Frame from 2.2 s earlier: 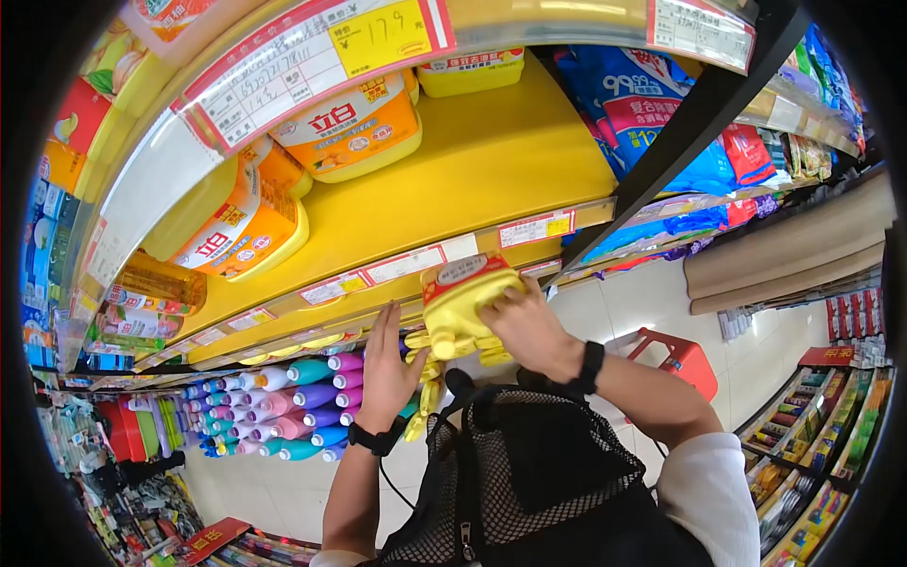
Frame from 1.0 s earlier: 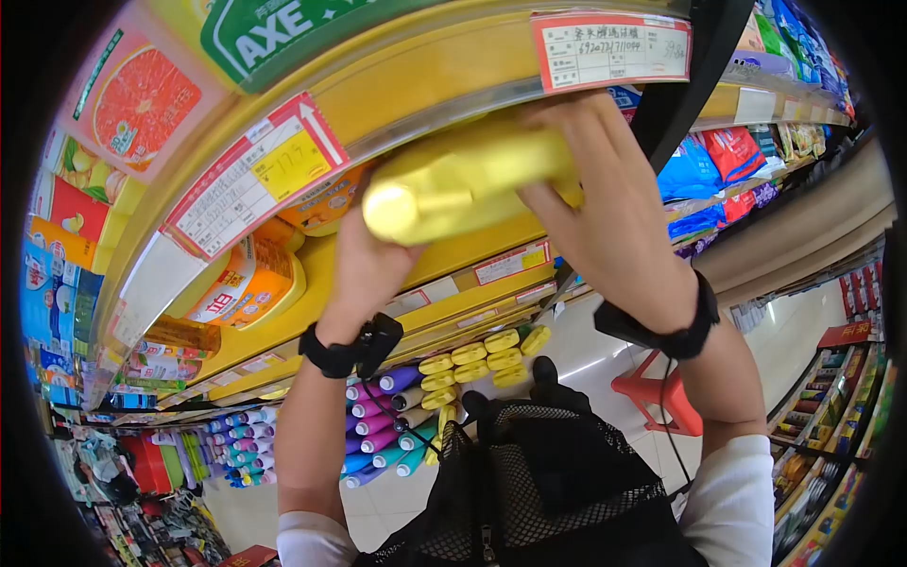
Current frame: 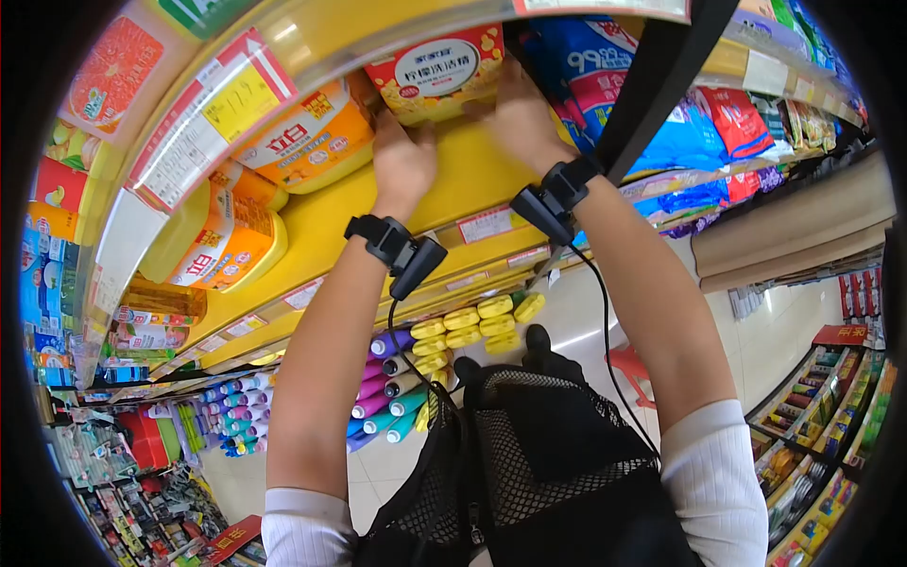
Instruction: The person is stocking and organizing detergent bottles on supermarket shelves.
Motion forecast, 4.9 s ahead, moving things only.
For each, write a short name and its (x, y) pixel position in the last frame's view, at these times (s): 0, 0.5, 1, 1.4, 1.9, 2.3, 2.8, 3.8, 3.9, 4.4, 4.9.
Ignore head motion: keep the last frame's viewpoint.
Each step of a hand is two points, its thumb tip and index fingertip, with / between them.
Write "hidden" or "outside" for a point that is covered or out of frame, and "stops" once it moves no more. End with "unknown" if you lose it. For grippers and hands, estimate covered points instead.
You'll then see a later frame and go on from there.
yellow detergent jug with red label: hidden hidden hidden hidden (473, 256) (442, 348) (297, 252) (298, 188) stops
left hand: (429, 127)/(399, 106) (407, 270)/(386, 228) (403, 279)/(381, 237) (410, 284)/(390, 245) (429, 326)/(415, 295) (462, 372)/(423, 302) (357, 295)/(309, 226) (323, 225)/(268, 194) (319, 229)/(267, 199) (320, 360)/(319, 352) (339, 402)/(336, 391)
right hand: (470, 106)/(496, 66) (534, 242)/(527, 231) (516, 206)/(511, 194) (535, 231)/(523, 211) (486, 285)/(460, 257) (462, 364)/(443, 324) (305, 110)/(318, 95) (350, 214)/(357, 138) (355, 216)/(365, 145) (395, 303)/(393, 280) (352, 280)/(348, 261)

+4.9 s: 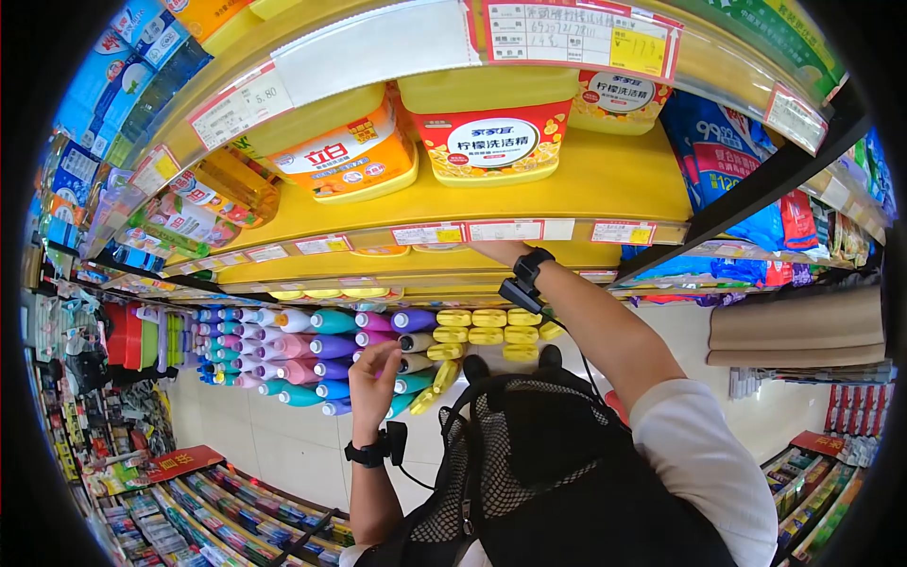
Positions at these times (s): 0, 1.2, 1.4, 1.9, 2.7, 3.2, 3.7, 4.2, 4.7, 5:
yellow detergent jug with red label: hidden (570, 332) (695, 289) (689, 143) (644, 138) (645, 131) stops
left hand: (398, 355)/(397, 344) (526, 356)/(517, 294) (600, 300)/(582, 230) (660, 173)/(630, 101) (625, 202)/(596, 147) (467, 379)/(462, 373) (382, 478)/(378, 471) (393, 519)/(393, 516) (429, 548)/(426, 541) (479, 557)/(475, 550)
right hand: (453, 239)/(452, 220) (609, 355)/(623, 336) (699, 324)/(738, 329) (717, 121)/(744, 97) (651, 185)/(675, 148) (658, 336)/(655, 327) (522, 458)/(518, 451) (501, 514)/(498, 506) (566, 524)/(565, 517) (624, 519)/(623, 514)

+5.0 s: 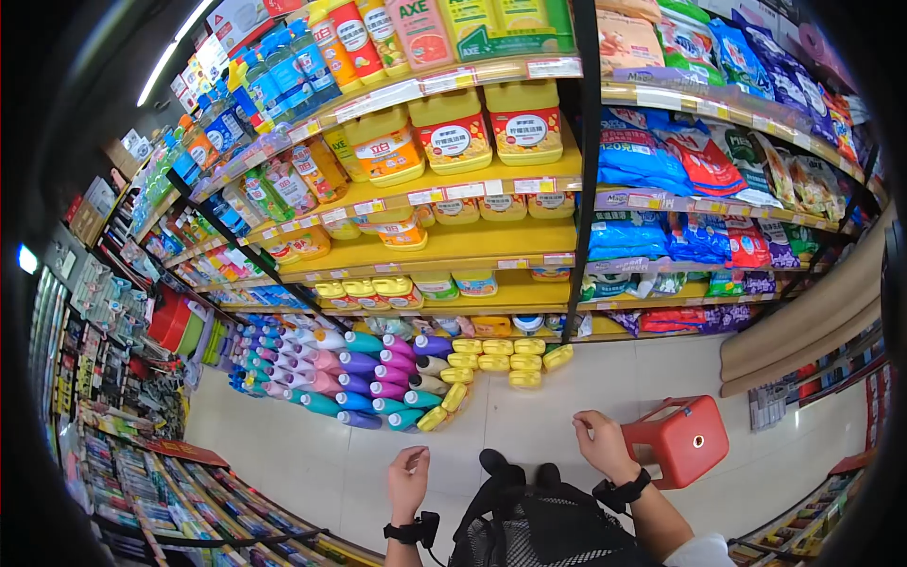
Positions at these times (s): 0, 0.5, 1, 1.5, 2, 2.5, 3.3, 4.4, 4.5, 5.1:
left hand: (426, 453)/(425, 450) (453, 470)/(450, 465) (386, 460)/(384, 459) (306, 473)/(306, 470) (283, 481)/(283, 479) (239, 476)/(242, 485) (191, 432)/(191, 442) (171, 411)/(171, 414) stops
right hand: (580, 425)/(578, 418) (593, 444)/(590, 441) (523, 430)/(524, 427) (395, 432)/(392, 429) (340, 422)/(338, 421) (281, 385)/(278, 384) (263, 342)/(258, 344) (198, 351)/(197, 348) (196, 352)/(195, 349) (191, 345)/(189, 344)

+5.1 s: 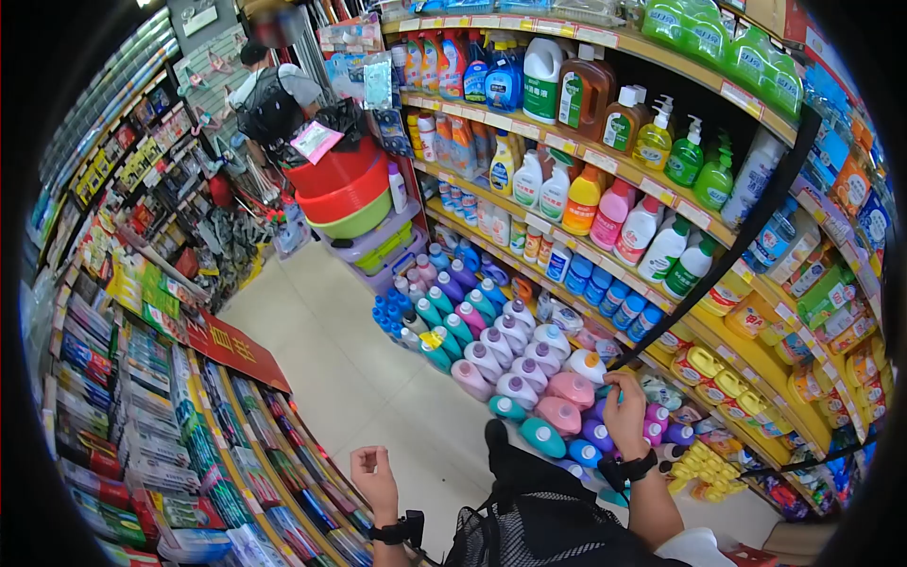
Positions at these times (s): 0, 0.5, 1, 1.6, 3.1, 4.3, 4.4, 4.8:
left hand: (380, 449)/(376, 451) (368, 367)/(367, 365) (413, 294)/(411, 293) (407, 269)/(407, 267) (453, 248)/(453, 245) (651, 446)/(655, 445) (655, 455)/(659, 454) (692, 454)/(694, 453)
right hand: (615, 387)/(609, 381) (594, 316)/(588, 302) (608, 299)/(602, 284) (597, 294)/(592, 281) (573, 357)/(575, 341) outside outside outside

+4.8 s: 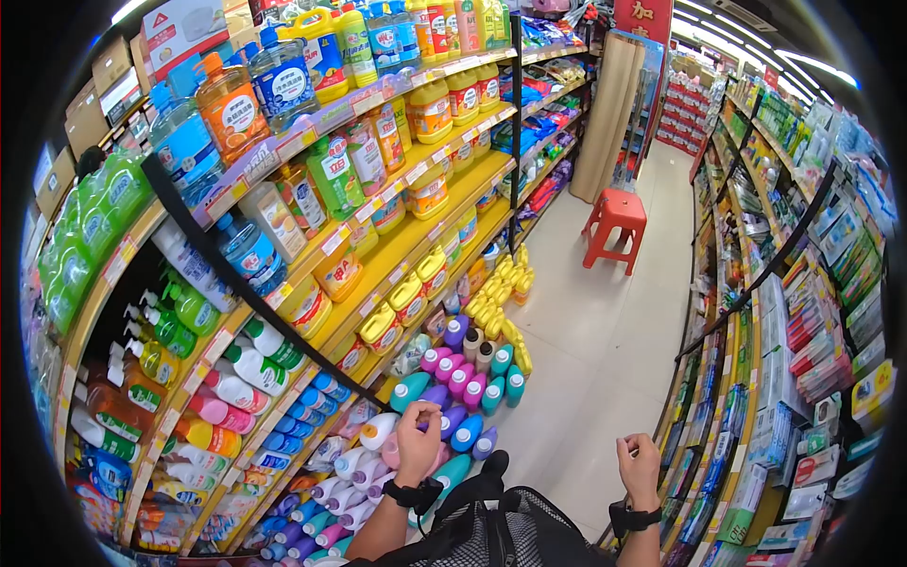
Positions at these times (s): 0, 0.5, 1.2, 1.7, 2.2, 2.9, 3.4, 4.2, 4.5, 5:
left hand: (438, 413)/(437, 410) (409, 368)/(406, 365) (455, 323)/(454, 319) (553, 268)/(553, 264) (593, 245)/(592, 243) (567, 189)/(566, 188) (534, 164)/(534, 162) (503, 93)/(484, 84) (494, 84)/(475, 74) (504, 92)/(485, 79)
right hand: (622, 442)/(630, 448) (595, 379)/(601, 390) (623, 343)/(625, 343) (688, 299)/(688, 299) (704, 301)/(704, 300) (673, 221)/(673, 220) (626, 179)/(626, 179) (517, 91)/(511, 89) (494, 73)/(489, 74) (504, 71)/(498, 71)

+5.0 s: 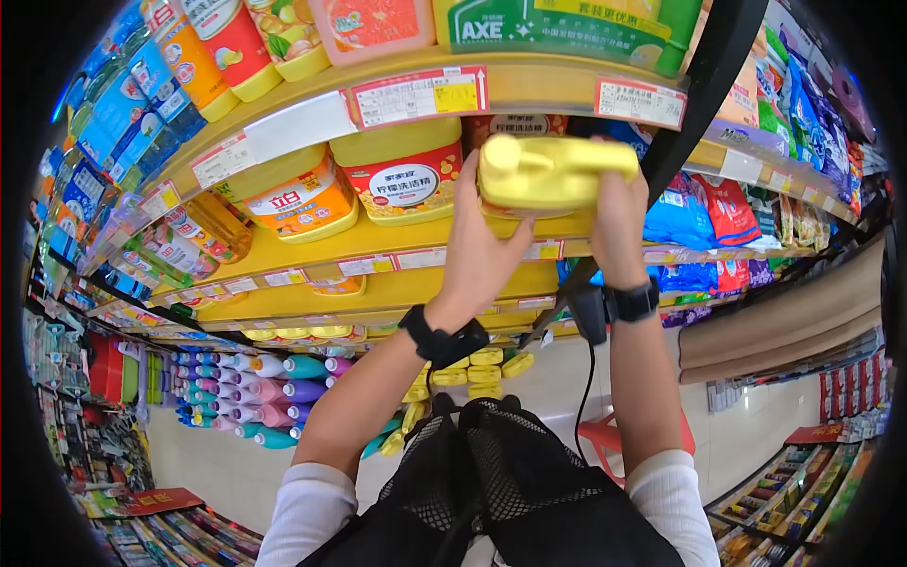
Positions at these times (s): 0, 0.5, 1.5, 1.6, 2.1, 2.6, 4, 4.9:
yellow detergent jug with red label: (401, 173) (401, 173) (401, 173) (401, 173) (402, 173) (419, 184) (417, 176) (417, 176)
yellow detergent jug with red label: (556, 177) (552, 254) (536, 159) stops
left hand: (524, 221)/(472, 152) (526, 288)/(518, 226) (506, 215)/(483, 172) (470, 225)/(450, 180) (391, 200)/(354, 155) (403, 237)/(375, 188) (370, 258)/(365, 239) (351, 284)/(344, 258)
right hand: (597, 149)/(591, 137) (587, 264)/(605, 227) (548, 172)/(578, 152) (559, 188)/(587, 170) (449, 187)/(471, 144) (433, 225)/(447, 168) (479, 254)/(480, 227) (472, 264)/(474, 236)

